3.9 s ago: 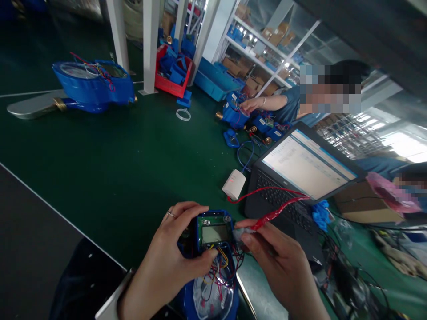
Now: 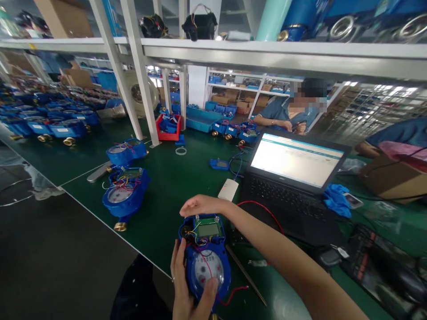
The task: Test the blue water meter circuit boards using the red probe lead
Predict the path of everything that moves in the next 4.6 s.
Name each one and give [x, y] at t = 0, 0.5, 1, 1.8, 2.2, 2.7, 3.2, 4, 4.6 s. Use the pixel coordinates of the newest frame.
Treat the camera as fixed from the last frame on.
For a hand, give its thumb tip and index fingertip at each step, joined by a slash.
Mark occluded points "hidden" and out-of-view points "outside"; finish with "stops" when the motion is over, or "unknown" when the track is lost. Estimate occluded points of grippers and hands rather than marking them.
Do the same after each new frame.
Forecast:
blue water meter with loose red wire: [206, 258] [205, 256] [204, 259] [204, 252] [202, 254] [200, 249] [205, 252] stops
red probe lead with gray tip: [275, 222] [275, 222] [276, 256] [284, 244] [265, 228] [250, 220] [243, 220] [243, 220] [240, 211]
left hand: [203, 270]/[182, 242] [212, 283]/[181, 238] [206, 272]/[177, 235] [193, 256]/[182, 223] [191, 277]/[203, 274] [175, 251]/[170, 229] [205, 239]/[198, 216] stops
right hand: [180, 213]/[184, 216] [247, 239]/[239, 234] [266, 266]/[279, 293] [270, 248]/[273, 242] [251, 240]/[248, 232] [238, 233]/[234, 225] [232, 233]/[229, 227] [233, 233]/[227, 228] [229, 228]/[227, 226]

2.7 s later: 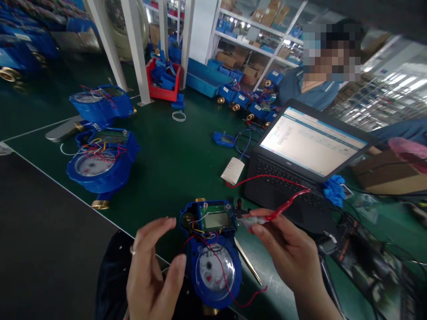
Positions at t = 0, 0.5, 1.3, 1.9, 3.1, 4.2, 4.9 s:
red probe lead with gray tip: [275, 215] [266, 214] [264, 214] [260, 202] [257, 198] [259, 202] [266, 213]
left hand: [176, 248]/[171, 223] [212, 230]/[204, 202] stops
right hand: [254, 227]/[249, 217] [248, 227]/[242, 219] [247, 227]/[241, 220] [243, 219]/[239, 216] [239, 217]/[236, 217] [241, 220]/[238, 216] [248, 224]/[245, 220]

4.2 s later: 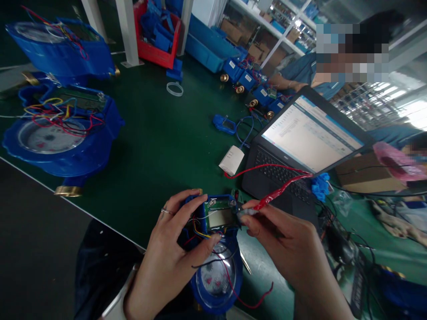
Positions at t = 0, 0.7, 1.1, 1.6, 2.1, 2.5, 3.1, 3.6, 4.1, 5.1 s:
red probe lead with gray tip: [268, 200] [274, 213] [269, 208] [270, 206] [270, 205] [266, 200] [263, 200] [268, 203] [267, 203] [270, 207]
right hand: [245, 218]/[241, 213] [252, 223]/[248, 218] [249, 220]/[245, 215] [249, 221]/[244, 215] [249, 220]/[245, 214] [246, 217]/[243, 213] [243, 218]/[241, 214] [247, 216]/[244, 210] [246, 216]/[243, 213] [254, 217]/[247, 214]

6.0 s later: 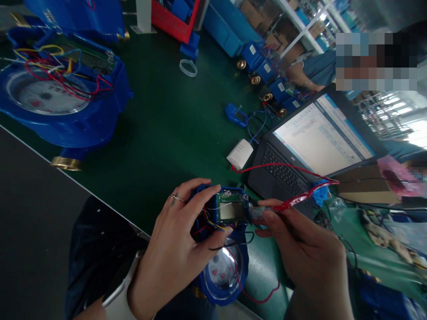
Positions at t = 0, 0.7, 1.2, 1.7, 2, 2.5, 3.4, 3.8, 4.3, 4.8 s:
red probe lead with gray tip: [287, 204] [283, 201] [283, 200] [283, 199] [280, 198] [280, 196] [284, 192] [282, 196] [285, 199] [286, 200]
right hand: [266, 213]/[258, 209] [264, 210]/[255, 206] [263, 210]/[254, 206] [262, 211]/[254, 208] [258, 213]/[252, 208] [258, 212]/[251, 209] [258, 195]/[268, 222] [260, 196]/[266, 225] [263, 197]/[261, 224] [263, 198]/[262, 224]

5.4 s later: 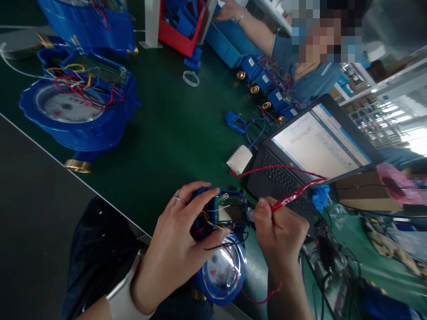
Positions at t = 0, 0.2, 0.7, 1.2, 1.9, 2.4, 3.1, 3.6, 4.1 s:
red probe lead with gray tip: [282, 203] [299, 211] [286, 210] [285, 207] [280, 203] [281, 202] [282, 203] [283, 203] [306, 219]
left hand: [221, 225]/[221, 192] [222, 226]/[221, 192] [221, 226]/[220, 192] [220, 225]/[219, 193] [222, 225]/[221, 192] [223, 226]/[221, 193] [222, 225]/[220, 192] [221, 225]/[221, 193] [220, 227]/[210, 182]
right hand: [260, 202]/[267, 233] [272, 205]/[274, 236] [263, 204]/[268, 235] [261, 203]/[269, 232] [258, 201]/[266, 230] [258, 200]/[261, 227] [260, 201]/[258, 225] [260, 201]/[259, 226] [305, 221]/[275, 230]

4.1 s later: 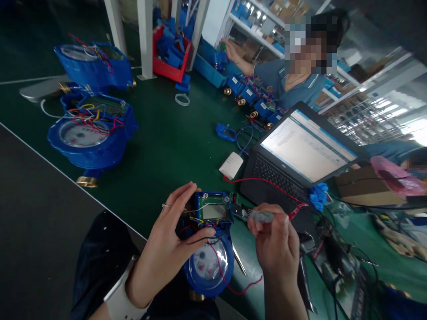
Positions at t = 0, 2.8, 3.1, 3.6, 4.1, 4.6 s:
blue water meter with yellow and red wires: [93, 131] [88, 132] [98, 146] [152, 201] [196, 237] [207, 265]
blue water meter with loose red wire: [208, 242] [188, 193] [158, 116] [146, 95] stops
red probe lead with gray tip: [292, 214] [259, 186] [259, 186] [259, 186] [259, 186] [265, 233]
left hand: [209, 225]/[198, 186] [111, 156]/[58, 123] [120, 168]/[72, 140] [163, 217]/[123, 192] [213, 257]/[168, 230] [188, 273]/[172, 239]
right hand: [280, 212]/[258, 224] [194, 196]/[205, 170] [166, 119]/[177, 115] [173, 107]/[181, 100] [269, 245]/[261, 244] [256, 241]/[247, 231]

